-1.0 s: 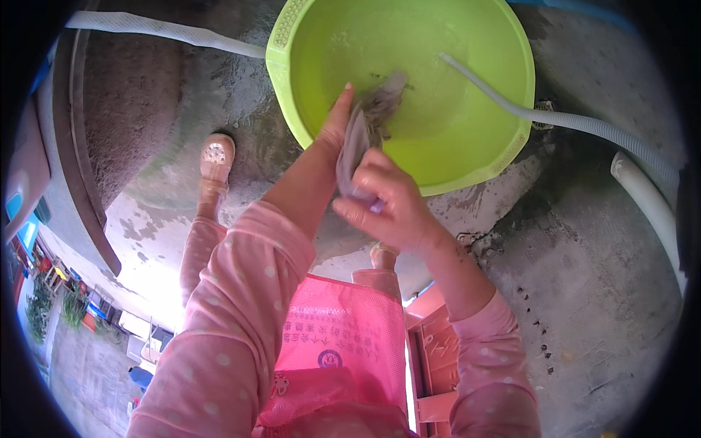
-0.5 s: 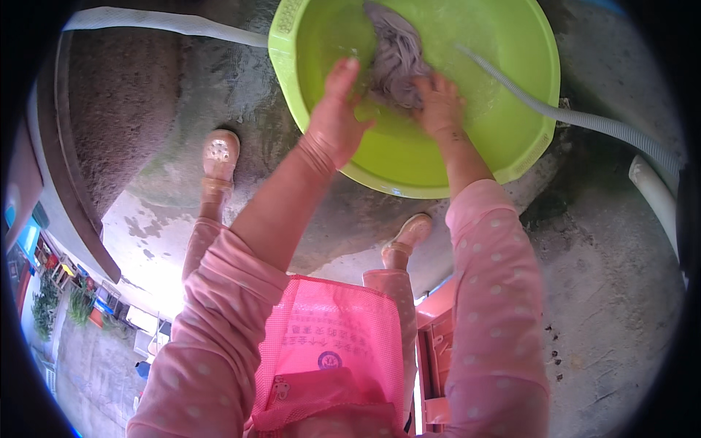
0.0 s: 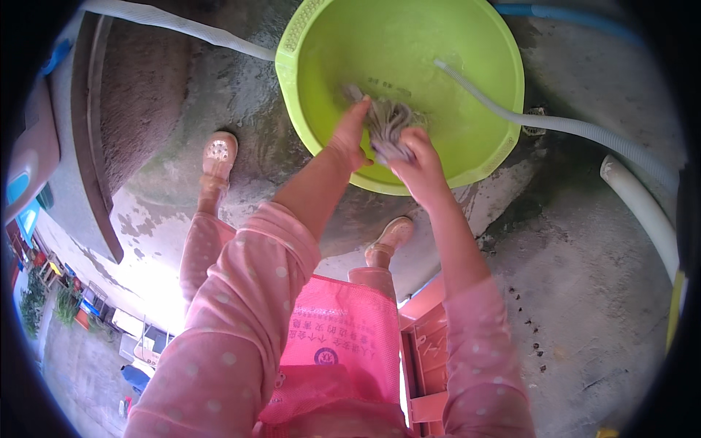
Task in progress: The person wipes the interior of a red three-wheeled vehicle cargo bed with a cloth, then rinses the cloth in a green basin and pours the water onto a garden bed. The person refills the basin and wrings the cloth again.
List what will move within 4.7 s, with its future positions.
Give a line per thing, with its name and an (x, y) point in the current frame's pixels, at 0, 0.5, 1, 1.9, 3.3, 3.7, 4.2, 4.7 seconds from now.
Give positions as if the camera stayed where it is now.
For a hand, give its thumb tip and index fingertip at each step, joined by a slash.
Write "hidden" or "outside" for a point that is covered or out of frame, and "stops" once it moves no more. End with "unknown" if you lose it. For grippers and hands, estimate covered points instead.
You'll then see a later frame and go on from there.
grey-purple cloth: (387, 126) (436, 185) (429, 179) (324, 204) (508, 270) (455, 252) (369, 194) (358, 346)
green plastic basin: (400, 82) (400, 82) (400, 82) (400, 82) (499, 155) (485, 136) (416, 82) (417, 106)
grey corrugated hose: (559, 124) (559, 124) (559, 124) (559, 124) (586, 264) (597, 277) (581, 232) (628, 90)
left hand: (372, 99)/(368, 110) (417, 175)/(434, 169) (431, 142)/(429, 135) (318, 168)/(297, 138) (536, 235)/(527, 222) (474, 213)/(471, 195) (347, 165)/(342, 156) (314, 334)/(331, 323)
right hand: (396, 161)/(401, 150) (490, 170)/(451, 140) (470, 164)/(449, 156) (527, 140)/(540, 137) (547, 293)/(540, 285) (547, 295)/(540, 289) (508, 220)/(502, 207) (553, 389)/(588, 368)

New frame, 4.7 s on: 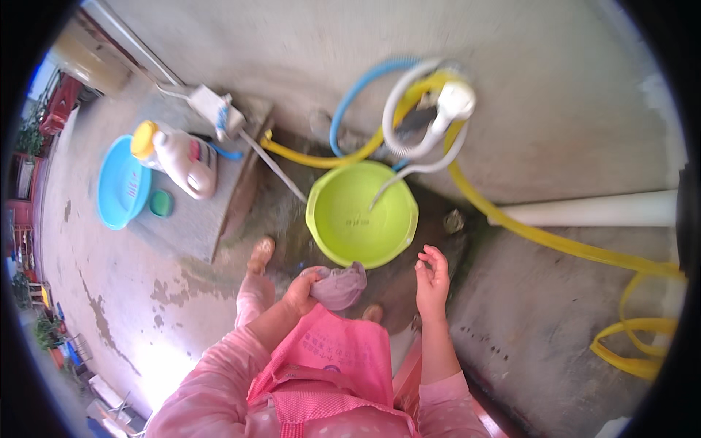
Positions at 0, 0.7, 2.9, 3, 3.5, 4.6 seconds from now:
grey-purple cloth: (340, 286) (284, 332) (23, 252) (26, 237) (20, 220) (26, 168)
left hand: (322, 274)/(329, 270) (239, 307)/(259, 307) (22, 256)/(24, 257) (21, 236)/(23, 238) unknown
right hand: (418, 262)/(426, 246) (444, 110)/(436, 101) (21, 248)/(24, 249) (24, 229)/(27, 233) unknown

